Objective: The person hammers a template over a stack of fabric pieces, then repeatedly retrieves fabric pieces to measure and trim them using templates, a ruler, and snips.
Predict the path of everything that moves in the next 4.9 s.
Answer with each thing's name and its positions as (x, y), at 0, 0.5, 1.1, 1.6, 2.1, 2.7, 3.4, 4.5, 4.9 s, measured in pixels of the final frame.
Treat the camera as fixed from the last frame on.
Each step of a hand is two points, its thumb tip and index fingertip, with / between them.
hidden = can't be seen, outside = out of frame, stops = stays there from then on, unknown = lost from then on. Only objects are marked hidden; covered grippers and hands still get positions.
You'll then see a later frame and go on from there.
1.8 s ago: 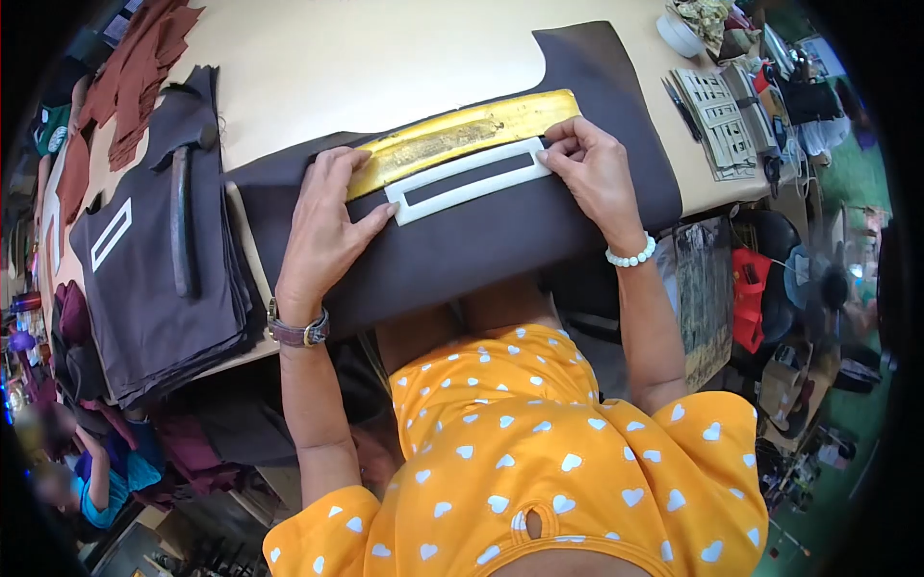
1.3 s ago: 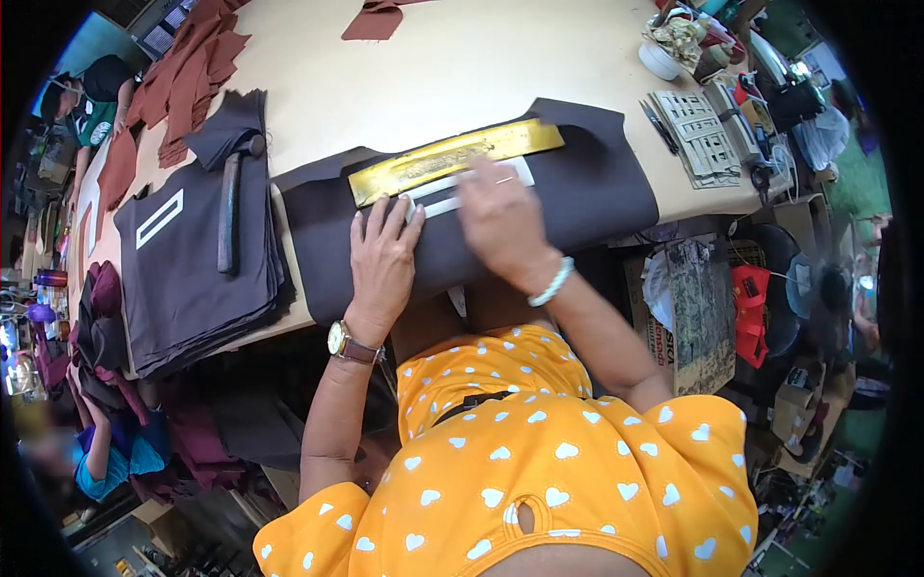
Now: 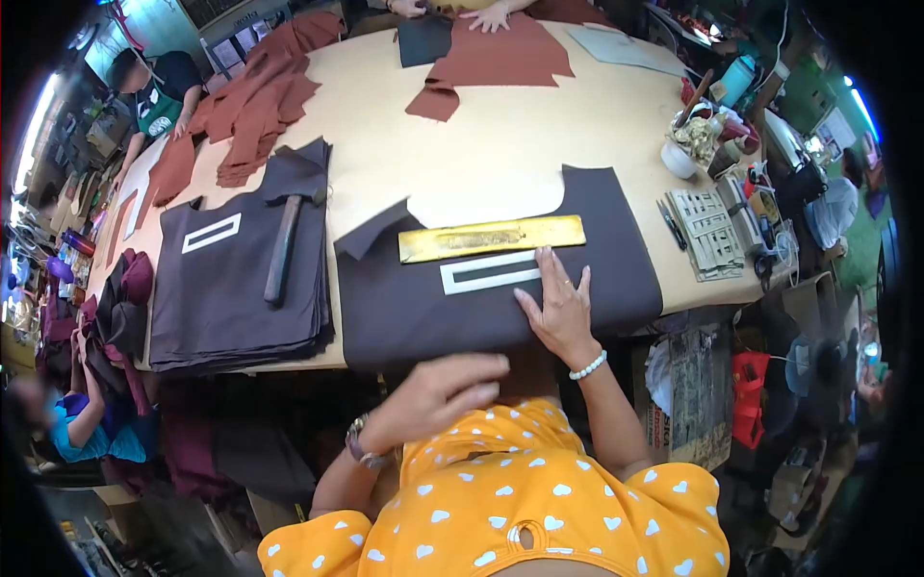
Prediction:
yellow ruler: (491, 237) (491, 237) (491, 237) (529, 216) (639, 214) (651, 212) stops
white rectangular slotted template: (494, 271) (494, 271) (494, 271) (494, 271) (494, 271) (499, 272) (192, 232) (201, 242) (201, 242)
dark brown fabric piece: (484, 310) (484, 310) (484, 310) (484, 310) (516, 303) (503, 304) (247, 274) (272, 272) (271, 278)
hammer: (284, 242) (284, 242) (284, 242) (284, 242) (284, 242) (284, 242) hidden hidden (329, 185)
left hand: (486, 393)/(501, 371) (468, 304)/(456, 264) (457, 297)/(426, 255) unknown
right hand: (520, 292)/(546, 248) (456, 314)/(480, 270) (543, 254)/(558, 224) (583, 238)/(594, 224) (652, 261)/(669, 262) (628, 231)/(636, 229) (317, 186)/(306, 145) (316, 199)/(313, 163) (333, 193)/(332, 160)

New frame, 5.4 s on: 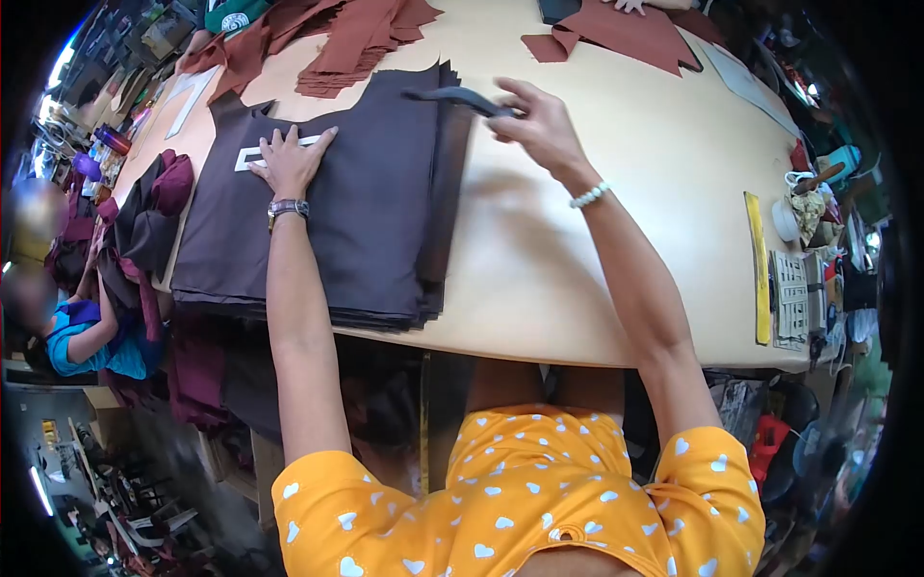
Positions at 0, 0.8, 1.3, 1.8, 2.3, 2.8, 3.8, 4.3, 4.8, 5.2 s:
hammer: (462, 98) (386, 173) stops
dark brown fabric piece: hidden hidden (265, 404) (269, 395) (267, 392) (265, 387) (313, 422) (590, 281) (710, 136) (641, 248)
left hand: (335, 133)/(292, 127) (286, 126)/(260, 114) (289, 387)/(276, 385) (300, 393)/(293, 386) (291, 396)/(284, 384) (287, 390)/(282, 386) (460, 335)/(455, 321) (561, 169)/(553, 145) (486, 36)/(493, 17) (485, 304)/(509, 282)
right hand: (497, 122)/(496, 83) (441, 221)/(444, 168) (512, 332)/(508, 314) (510, 330)/(505, 314) (510, 331)/(504, 313) (512, 330)/(505, 314) (466, 363)/(458, 300) (677, 184)/(666, 169) (821, 169)/(820, 142) (763, 317)/(759, 294)

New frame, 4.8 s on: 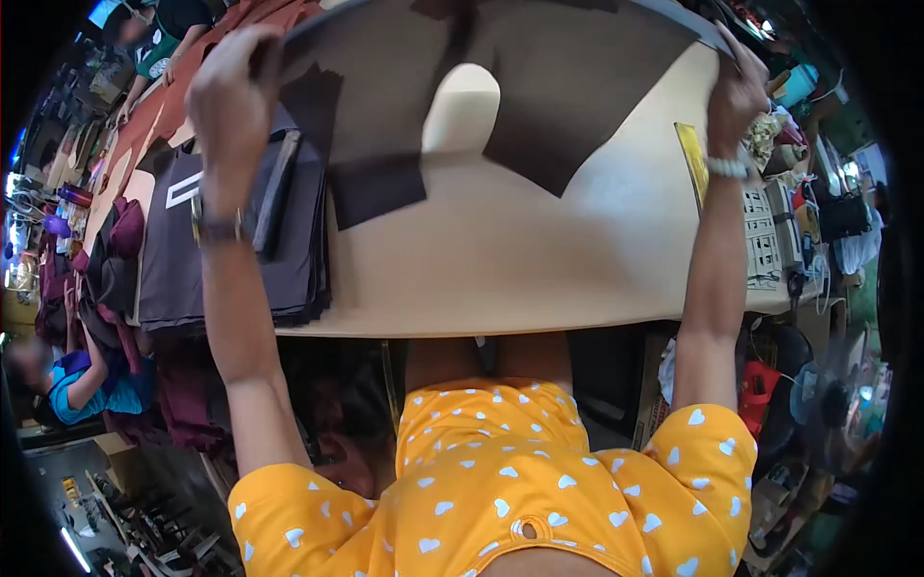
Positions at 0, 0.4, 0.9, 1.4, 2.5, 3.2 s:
dark brown fabric piece: (484, 50) (495, 201) (480, 250) (468, 245) (467, 261) (482, 231)
left hand: (277, 55)/(280, 35) (354, 289)/(372, 264) (455, 194)/(441, 165) (378, 154)/(419, 157) (397, 181)/(409, 144) (472, 204)/(445, 157)
right hand: (738, 63)/(729, 31) (708, 256)/(698, 230) (552, 206)/(543, 160) (527, 177)/(541, 149) (469, 208)/(465, 192) (555, 128)/(587, 101)

